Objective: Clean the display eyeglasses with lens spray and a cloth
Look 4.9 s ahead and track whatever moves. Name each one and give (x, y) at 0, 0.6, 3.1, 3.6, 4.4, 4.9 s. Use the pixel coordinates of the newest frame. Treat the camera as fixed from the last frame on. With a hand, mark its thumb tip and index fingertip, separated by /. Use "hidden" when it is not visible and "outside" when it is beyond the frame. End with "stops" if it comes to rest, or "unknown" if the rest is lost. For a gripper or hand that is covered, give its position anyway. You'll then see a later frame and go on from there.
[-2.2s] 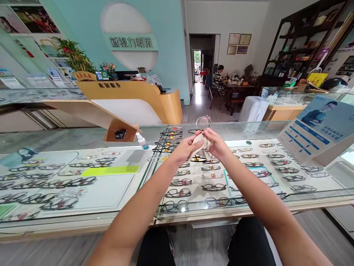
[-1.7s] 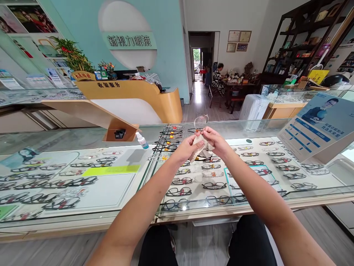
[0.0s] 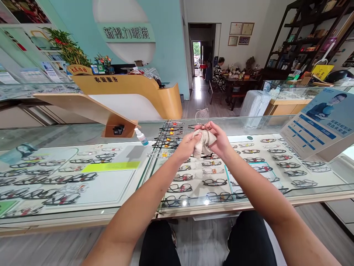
clear-framed eyeglasses: (202, 123) (199, 123) (194, 130) stops
beige cleaning cloth: (202, 141) (194, 140) (188, 131) (190, 132) stops
left hand: (204, 133)/(206, 138) (194, 126)/(196, 135) (180, 118)/(188, 121) (196, 131)/(195, 126) (191, 125)/(191, 129) (198, 132)/(192, 127)
right hand: (209, 121)/(207, 129) (200, 128)/(199, 128) (197, 133)/(196, 136) (198, 132)/(197, 136) (194, 138)/(193, 140) (197, 134)/(197, 140)

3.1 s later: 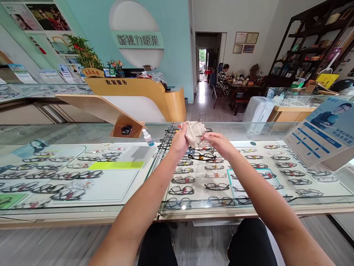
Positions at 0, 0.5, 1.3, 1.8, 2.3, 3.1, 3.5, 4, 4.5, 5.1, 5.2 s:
clear-framed eyeglasses: (200, 133) (202, 134) (200, 134) (202, 133) (201, 134) (202, 131) (203, 131) (219, 125) (220, 122) (208, 140) (206, 140)
beige cleaning cloth: (194, 134) (197, 135) (195, 139) (197, 137) (195, 136) (193, 133) (196, 136) (210, 146) (192, 139) (194, 140) (195, 140)
left hand: (187, 121)/(194, 124) (202, 134)/(200, 130) (198, 128)/(197, 132) (204, 135)/(198, 131) (189, 120)/(198, 126) (182, 120)/(198, 119) (190, 122)/(202, 122) (209, 139)/(218, 139) (204, 133)/(193, 144) (209, 144)/(202, 125) (209, 143)/(202, 125)
right hand: (203, 136)/(201, 139) (204, 135)/(202, 139) (200, 140)/(199, 143) (203, 137)/(203, 143) (203, 135)/(202, 140) (203, 142)/(201, 140) (204, 137)/(202, 139) (218, 128)/(217, 132) (224, 122)/(225, 125) (213, 136)/(216, 141) (213, 134)/(216, 138)

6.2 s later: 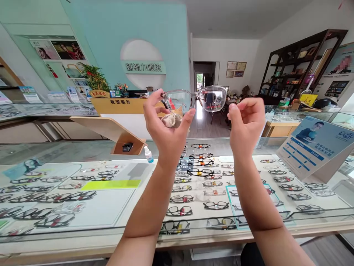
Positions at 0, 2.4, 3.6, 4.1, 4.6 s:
clear-framed eyeglasses: (196, 98) (195, 108) (193, 109) (195, 108) (199, 106)
right hand: (235, 104)/(236, 111) (210, 119)/(213, 107) (206, 121)/(208, 115) (209, 118)/(212, 105) (210, 116)/(219, 95)

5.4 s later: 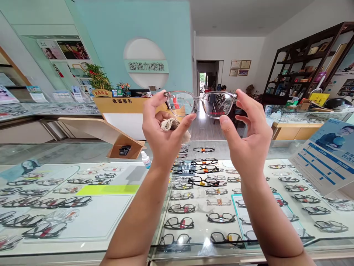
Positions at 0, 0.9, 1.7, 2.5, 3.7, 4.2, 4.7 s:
clear-framed eyeglasses: (200, 103) (203, 108) (205, 110) (210, 111) (207, 112) (200, 101) (215, 110)
beige cleaning cloth: (171, 126) (172, 130) (174, 129) (177, 130) (179, 132) (181, 139) (190, 145)
left hand: (197, 118)/(171, 90) (199, 122)/(167, 89) (203, 121)/(170, 91) (207, 119)/(181, 94) (202, 117)/(175, 103) (185, 101)/(197, 115) (200, 104)/(208, 127)
right hand: (224, 120)/(234, 87) (244, 109)/(236, 98) (244, 104)/(234, 101) (246, 107)/(236, 99) (238, 107)/(231, 112) (206, 132)/(207, 116) (209, 126)/(211, 128)

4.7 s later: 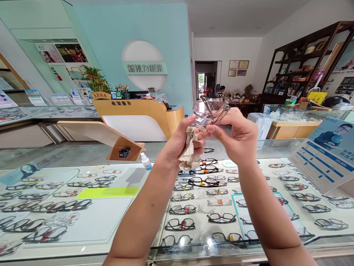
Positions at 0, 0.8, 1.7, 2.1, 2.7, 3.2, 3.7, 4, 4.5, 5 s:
clear-framed eyeglasses: (209, 112) (210, 107) (199, 149) (199, 152) (200, 152) (203, 155) (208, 159) stops
beige cleaning cloth: (189, 146) (192, 146) (175, 145) (177, 145) (180, 147) (183, 149) (188, 153) (192, 167) (195, 174) (196, 175)
black-framed eyeglasses: (207, 150) (207, 150) hidden hidden hidden hidden (198, 127) (203, 149) (203, 157) (209, 162)
left hand: (197, 106)/(206, 128) (196, 111)/(201, 127) (194, 145)/(181, 145) (195, 143)/(181, 145) (195, 145)/(182, 147) (197, 147)/(185, 149) (202, 148)/(193, 156) (201, 151)/(203, 157) (207, 156)/(203, 164) unknown
right hand: (207, 127)/(209, 129) (209, 122)/(216, 122) (202, 150)/(203, 149) (204, 156)/(204, 155) (202, 151)/(204, 153) (203, 150)/(202, 153) (203, 130)/(199, 132) (208, 162)/(203, 149) (210, 164)/(204, 158) (211, 159)/(209, 161)

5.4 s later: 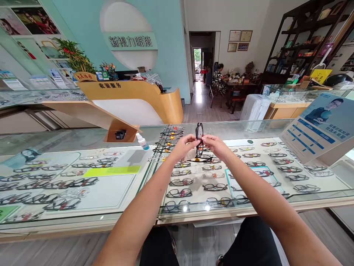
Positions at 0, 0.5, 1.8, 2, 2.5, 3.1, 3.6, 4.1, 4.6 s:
beige cleaning cloth: (189, 151) (187, 141) (194, 146) (194, 146) (193, 144) (184, 142) (156, 139) (154, 140) (172, 141)
black-framed eyeglasses: (200, 140) (201, 138) (210, 134) (210, 133) (211, 130) (225, 121) (229, 121) (228, 122) (223, 125)
small lens spray bottle: (143, 142) (143, 142) (143, 142) (143, 142) (143, 142) (143, 142) (140, 139) (137, 137) (165, 125)
left hand: (201, 141)/(197, 143) (197, 139)/(195, 142) (200, 142)/(203, 137) (202, 144)/(205, 138) (203, 142)/(202, 139) (187, 131)/(172, 119) (145, 131)/(135, 137) (144, 131)/(138, 131) (170, 121)/(168, 123)
right hand: (201, 138)/(201, 141) (203, 137)/(200, 139) (211, 132)/(210, 135) (210, 131)/(211, 135) (212, 128)/(212, 131) (226, 119)/(225, 122) (232, 117)/(230, 120) (231, 119)/(230, 123) (226, 122)/(223, 124)

